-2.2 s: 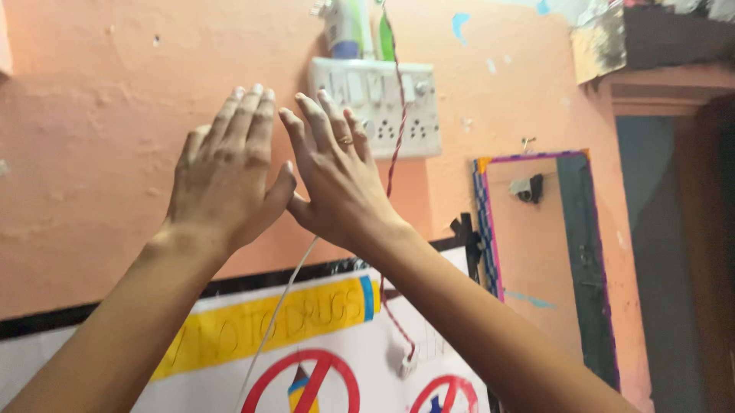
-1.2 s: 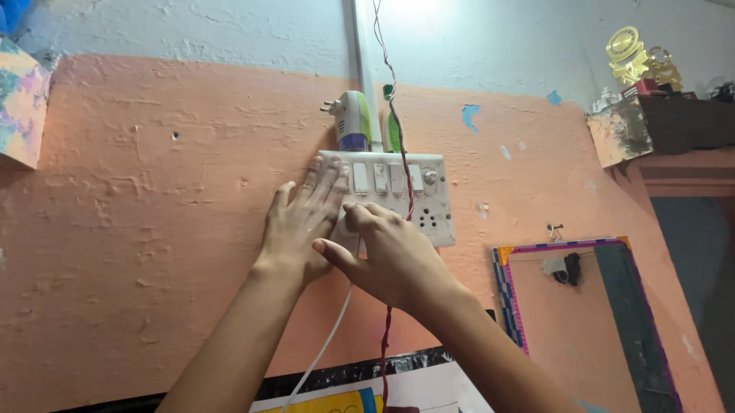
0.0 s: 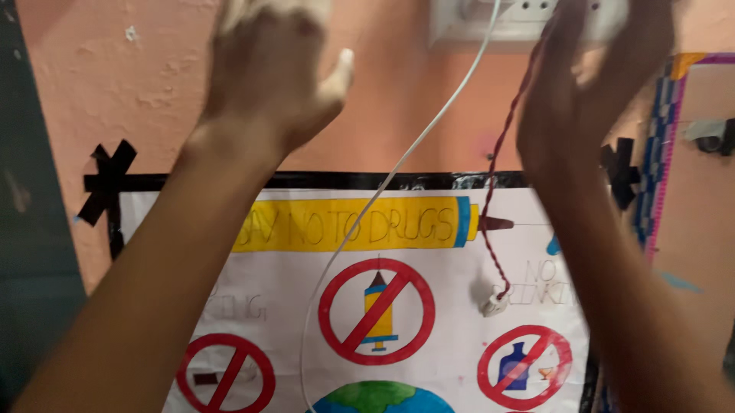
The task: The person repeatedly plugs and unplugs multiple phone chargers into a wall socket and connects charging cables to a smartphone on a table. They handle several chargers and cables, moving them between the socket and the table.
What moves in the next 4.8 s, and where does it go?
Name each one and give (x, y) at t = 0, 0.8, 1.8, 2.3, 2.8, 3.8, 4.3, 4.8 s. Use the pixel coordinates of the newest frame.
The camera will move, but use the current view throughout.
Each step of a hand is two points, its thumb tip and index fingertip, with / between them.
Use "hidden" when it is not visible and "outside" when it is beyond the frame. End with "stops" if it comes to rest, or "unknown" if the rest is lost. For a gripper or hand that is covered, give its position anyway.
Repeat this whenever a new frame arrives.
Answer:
left hand: (347, 61)/(317, 21) outside outside outside outside/(343, 403) outside (436, 50)/outside (447, 49)/outside
right hand: (486, 26)/outside outside outside outside outside outside outside outside

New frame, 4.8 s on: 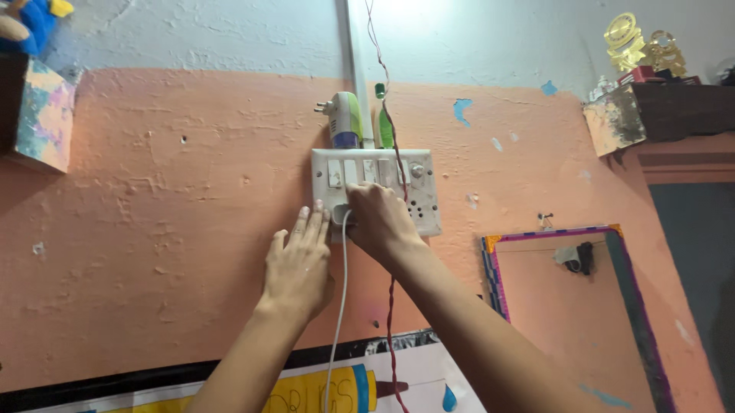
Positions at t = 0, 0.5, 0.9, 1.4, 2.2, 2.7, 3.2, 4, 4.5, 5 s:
small white charger with cable: (341, 215) (345, 216) (354, 250) outside outside outside outside hidden hidden hidden
left hand: (317, 273)/(322, 211) (309, 274)/(317, 221) (312, 277)/(314, 222) (339, 324)/(348, 305) outside outside outside outside outside outside
right hand: (354, 219)/(356, 206) (347, 228)/(356, 212) (352, 267)/(366, 240) outside/(361, 381) outside outside outside outside unknown

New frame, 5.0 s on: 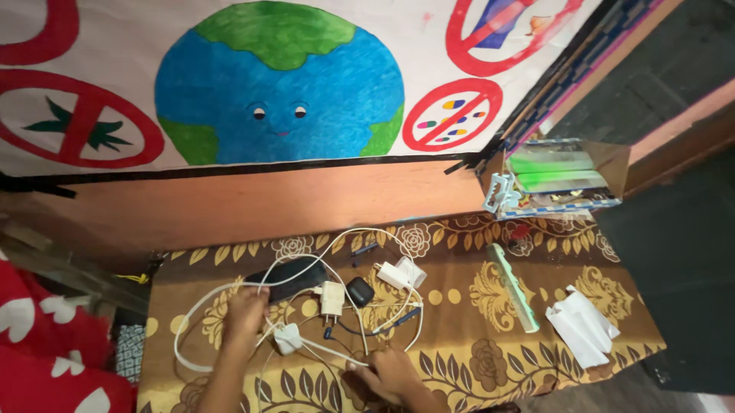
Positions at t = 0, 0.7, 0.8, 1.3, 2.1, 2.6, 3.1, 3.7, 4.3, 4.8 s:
small white charger with cable: (287, 338) (299, 330) (303, 334) (314, 337) (320, 326) stops
large white charger with cable: (393, 275) (393, 275) (393, 275) (400, 281) (386, 265) (390, 265) (390, 266) (392, 268) (387, 249) (390, 249)
black smartphone: (287, 279) (287, 279) (287, 279) (287, 279) (287, 279) (287, 279) (302, 268) (292, 275) (294, 280) (298, 277)
left hand: (266, 289)/(268, 290) (261, 294)/(265, 294) (271, 306)/(276, 305) (306, 350)/(305, 369) (348, 250)/(353, 269) (297, 217)/(315, 230) (294, 285)/(287, 272) (284, 304)/(270, 267) (294, 300)/(262, 263) (293, 295)/(264, 260)
right hand: (354, 368)/(357, 369) (408, 348)/(405, 345) (389, 354)/(381, 344) (365, 318)/(373, 326) (378, 274)/(375, 254) (390, 273)/(363, 294) (404, 273)/(377, 280) (377, 282)/(358, 316) (352, 252)/(372, 247) (350, 259)/(365, 246)

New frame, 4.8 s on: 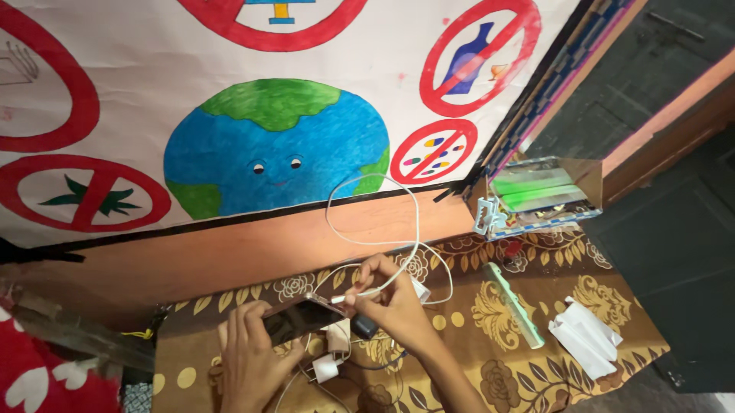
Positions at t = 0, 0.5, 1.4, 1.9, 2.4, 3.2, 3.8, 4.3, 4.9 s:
large white charger with cable: (388, 282) (381, 272) (390, 295) (388, 290) (386, 284) (370, 247) (417, 166) (565, 52) hidden
black smartphone: (301, 320) (308, 312) (318, 270) (284, 257) (286, 251) (289, 270) (291, 278) outside outside
left hand: (297, 339)/(266, 307) (301, 335)/(272, 299) (334, 288)/(294, 261) (309, 264)/(262, 263) (312, 261)/(264, 257) (302, 288)/(256, 277) (305, 254)/(275, 239) (466, 150)/(530, 23) unknown
right hand: (350, 298)/(364, 284) (350, 290)/(359, 277) (329, 254)/(332, 244) (382, 275)/(378, 271) (393, 301)/(392, 282) (380, 244)/(364, 246) (420, 170)/(396, 153) (532, 55)/outside outside

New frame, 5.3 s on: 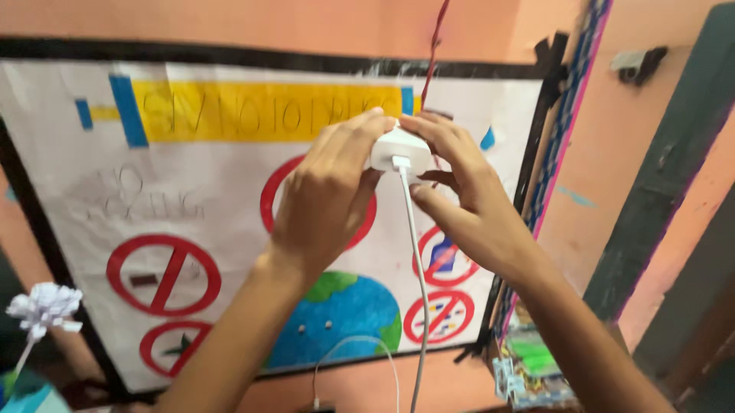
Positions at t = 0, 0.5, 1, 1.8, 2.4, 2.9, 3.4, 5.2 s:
large white charger with cable: (400, 153) outside outside outside outside outside outside (381, 313)
left hand: (382, 168)/(391, 116) outside outside outside outside outside outside (359, 125)/(356, 75)
right hand: (410, 184)/(402, 118) outside outside outside outside outside outside unknown

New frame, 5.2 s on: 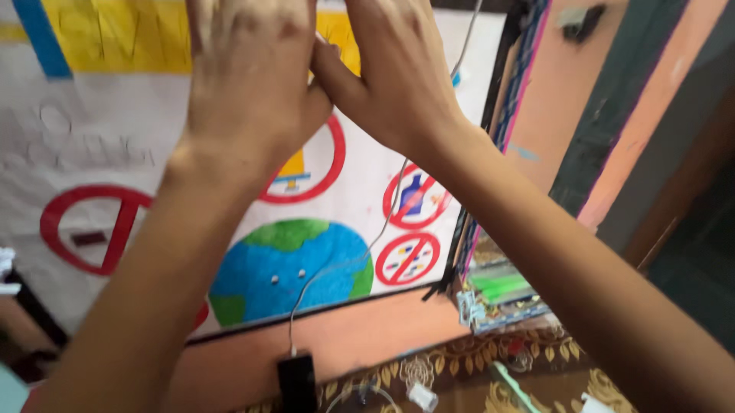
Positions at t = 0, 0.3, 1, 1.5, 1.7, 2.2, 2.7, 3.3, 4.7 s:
left hand: (311, 64)/(305, 8) (308, 200)/(300, 151) (316, 347)/(307, 313) (338, 392)/(335, 368) outside/(338, 385) outside/(334, 407) (330, 412)/outside outside (349, 350)/(357, 347)

